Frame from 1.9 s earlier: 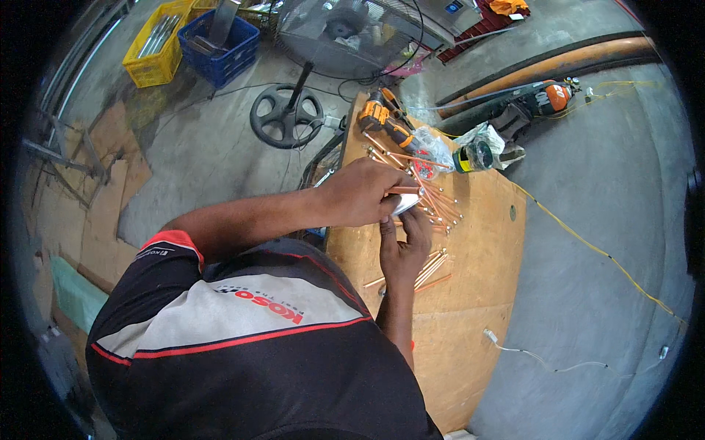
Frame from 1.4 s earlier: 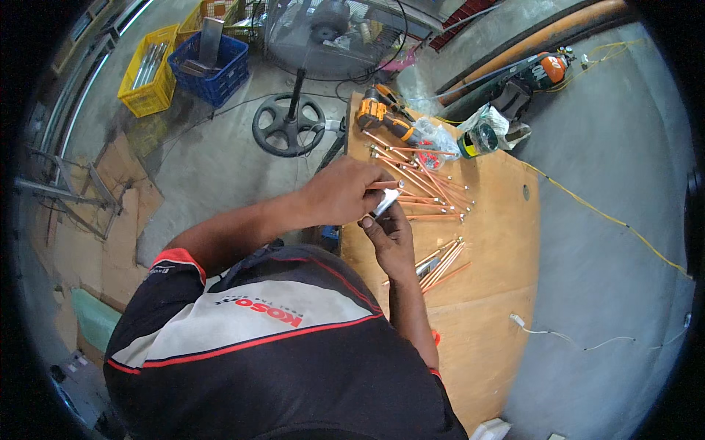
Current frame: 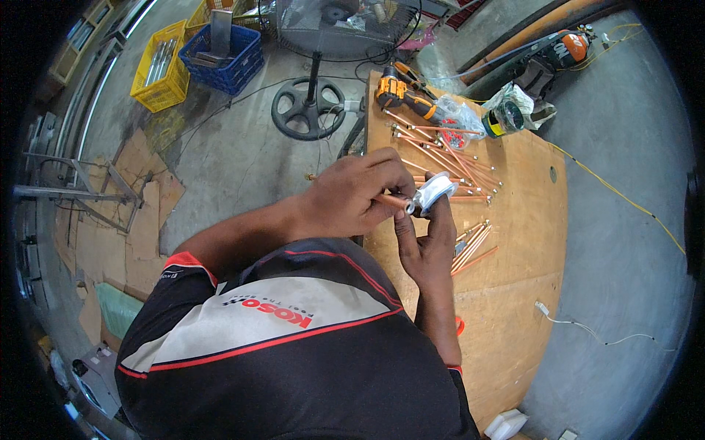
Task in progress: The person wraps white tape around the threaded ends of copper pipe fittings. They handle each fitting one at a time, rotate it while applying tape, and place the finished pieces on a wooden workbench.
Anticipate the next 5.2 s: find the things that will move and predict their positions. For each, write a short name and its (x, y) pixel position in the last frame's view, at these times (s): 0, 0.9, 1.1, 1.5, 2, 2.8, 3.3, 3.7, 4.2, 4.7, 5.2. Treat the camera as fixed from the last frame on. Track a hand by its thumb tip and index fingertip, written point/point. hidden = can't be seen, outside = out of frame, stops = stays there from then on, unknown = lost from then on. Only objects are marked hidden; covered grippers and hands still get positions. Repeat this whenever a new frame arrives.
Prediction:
white thread seal tape roll: (434, 190) (421, 196) (422, 196) (406, 201) (399, 195) (414, 181) (408, 180) (399, 195) (398, 204) (418, 218) (425, 195)
copper pipe with threaded fittings: (386, 199) (374, 182) (371, 178) (363, 181) (371, 190) (329, 198) (321, 194) (310, 179) (309, 181) (304, 179) (302, 174)
left hand: (400, 205)/(401, 192) (386, 197)/(384, 185) (385, 194)/(381, 183) (386, 201)/(386, 198) (384, 195)/(380, 187) (382, 201)/(400, 186) (377, 196)/(396, 187) (367, 178)/(391, 166) (369, 179)/(394, 168) (378, 203)/(399, 194) (380, 186)/(397, 176)
right hand: (400, 208)/(417, 190) (397, 206)/(416, 200) (397, 203)/(417, 197) (389, 214)/(402, 209) (387, 204)/(390, 189) (399, 200)/(398, 187) (399, 196)/(394, 184) (395, 201)/(403, 179) (392, 212)/(415, 175) (431, 212)/(430, 180) (417, 207)/(437, 173)

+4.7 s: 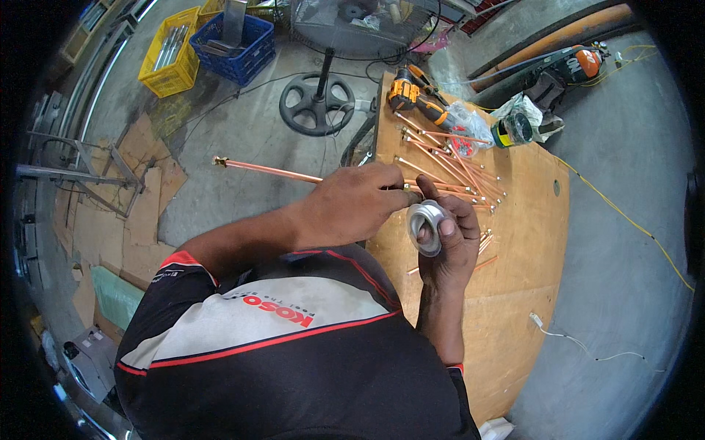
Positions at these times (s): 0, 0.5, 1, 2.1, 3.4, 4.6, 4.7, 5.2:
white thread seal tape roll: (427, 227) (435, 204) (425, 197) (428, 212) (370, 277) (292, 326) (279, 321) (232, 336)
copper pipe with threaded fittings: (314, 179) (313, 173) (313, 183) (300, 168) (319, 244) (250, 330) (243, 326) (221, 335)
left hand: (387, 209)/(409, 201) (390, 191)/(408, 183) (390, 190)/(408, 179) (373, 231)/(391, 227) (359, 271)/(391, 234) (239, 280)/(247, 278) (231, 275)/(239, 274) (183, 298)/(191, 294)
right hand: (441, 223)/(442, 189) (427, 216)/(448, 182) (433, 205)/(431, 192) (421, 279)/(413, 195) (369, 295)/(372, 294) (295, 348)/(291, 327) (286, 344)/(285, 322) (225, 350)/(204, 309)

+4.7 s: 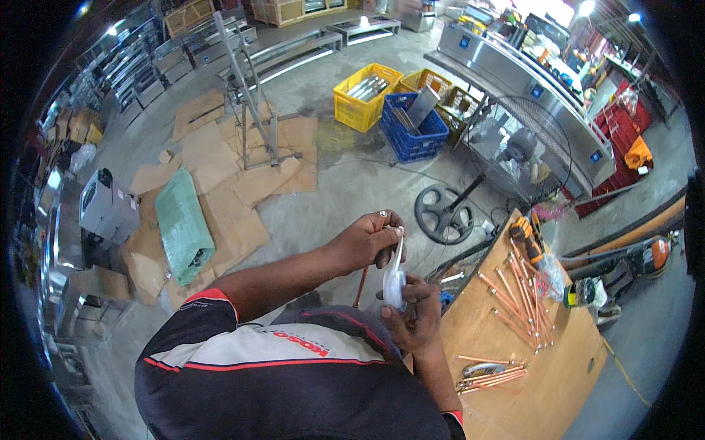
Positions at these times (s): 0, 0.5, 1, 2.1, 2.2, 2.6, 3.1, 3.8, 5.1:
white thread seal tape roll: (394, 288) (351, 272) (287, 290) (259, 304) (261, 322) (261, 323) (261, 325) (260, 321) (269, 324)
copper pipe with threaded fittings: (365, 273) (322, 274) (256, 313) (259, 332) (249, 335) (234, 328) (230, 326) (222, 319) (213, 318)
left hand: (401, 231)/(401, 237) (334, 223)/(338, 228) (259, 265)/(264, 266) (255, 337)/(249, 304) (244, 339)/(240, 312) (234, 333)/(234, 323) (228, 335)/(230, 321) (219, 328)/(226, 317) (266, 305)/(262, 299)
right hand: (379, 311)/(399, 291) (335, 275)/(350, 239) (283, 289)/(286, 283) (255, 312)/(260, 304) (255, 323)/(254, 311) (255, 327)/(251, 313) (259, 324)/(255, 309) (256, 322)/(254, 314) (261, 330)/(267, 297)

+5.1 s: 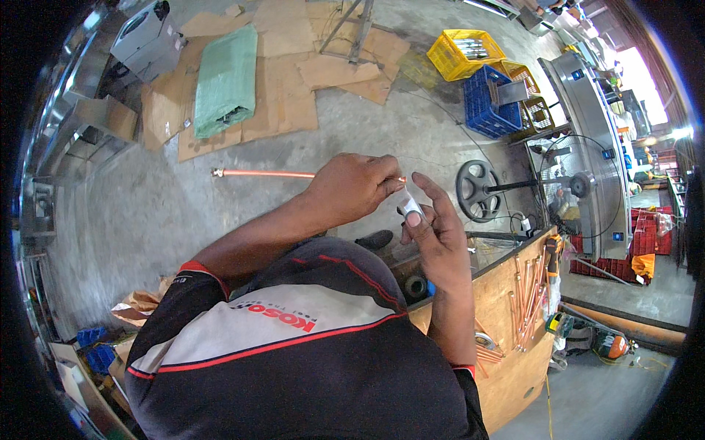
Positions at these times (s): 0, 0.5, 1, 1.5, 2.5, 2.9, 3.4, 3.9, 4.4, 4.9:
white thread seal tape roll: (411, 210) (440, 193) (430, 189) (431, 195) (421, 185) (397, 190) (406, 206) (416, 199) (411, 185) (399, 192)
copper pipe with threaded fittings: (306, 175) (313, 172) (320, 174) (312, 171) (305, 177) (289, 176) (298, 172) (298, 168) (294, 167) (302, 162)
left hand: (401, 187)/(390, 178) (403, 193)/(396, 188) (403, 199)/(422, 159) (405, 195)/(429, 162) (405, 231)/(403, 216) (387, 171)/(390, 161) (390, 180)/(399, 155) (384, 209)/(426, 149) (390, 208)/(421, 147) (390, 180)/(398, 162)
right hand: (407, 213)/(415, 179) (427, 206)/(446, 166) (421, 203)/(440, 163) (462, 202)/(437, 184) (428, 202)/(408, 183) (396, 208)/(388, 198) (394, 236)/(391, 202) (434, 209)/(399, 194) (406, 202)/(394, 193) (384, 218)/(386, 206)

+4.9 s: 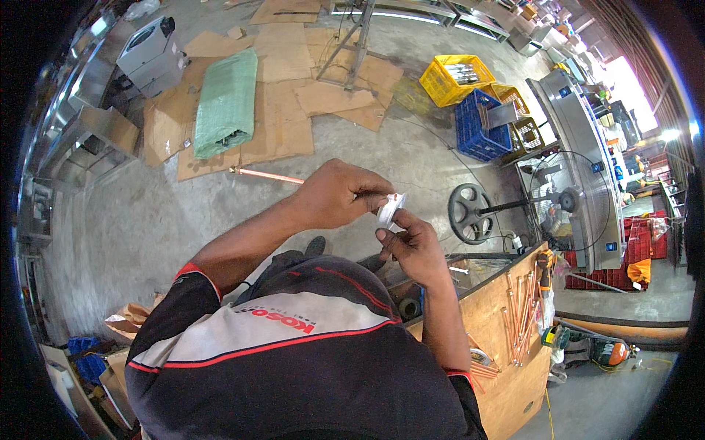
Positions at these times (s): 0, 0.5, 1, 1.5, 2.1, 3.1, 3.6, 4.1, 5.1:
white thread seal tape roll: (390, 211) (405, 203) (373, 220) (401, 193) (383, 226) (405, 202) (363, 224) (410, 196) (385, 196)
copper pipe with threaded fittings: (302, 183) (301, 190) (288, 176) (299, 190) (297, 179) (305, 183) (290, 170) (313, 186) (289, 209)
left hand: (381, 199)/(388, 183) (375, 227)/(371, 220) (371, 203)/(370, 191) (377, 231)/(376, 222) (368, 209)/(368, 200) (370, 222)/(374, 214) (369, 200)/(372, 190) (386, 241)/(383, 230) (369, 230)/(366, 226)
right hand: (376, 235)/(378, 224) (396, 233)/(390, 197) (372, 252)/(363, 225) (397, 224)/(388, 193) (377, 254)/(372, 224) (405, 243)/(392, 202) (395, 240)/(363, 226) (440, 195)/(404, 183) (400, 199)/(380, 184)

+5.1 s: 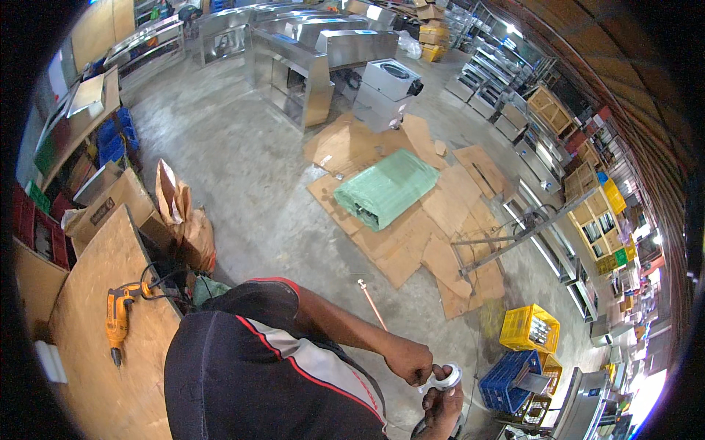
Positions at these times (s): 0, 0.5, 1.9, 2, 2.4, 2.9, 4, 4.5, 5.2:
white thread seal tape roll: (444, 378) (415, 377) (427, 366) (432, 367) (442, 374) (447, 375) outside outside outside
copper pipe with threaded fittings: (382, 323) (376, 320) (362, 319) (357, 322) (419, 363) (418, 365) (440, 348) (446, 357) (430, 392)
left hand: (409, 385)/(409, 381) (421, 375)/(427, 372) (413, 365)/(417, 362) (413, 363)/(418, 361) (420, 367)/(425, 366) (418, 367)/(418, 370) (458, 314)/(458, 313) (474, 300)/(474, 304) (428, 399)/(446, 390)
right hand: (454, 389)/(445, 369) (432, 382)/(412, 374) (418, 369)/(406, 372) (420, 367)/(406, 372) (425, 372)/(417, 377) (425, 374)/(427, 378) outside (414, 411)/(422, 411) (434, 397)/(416, 392)

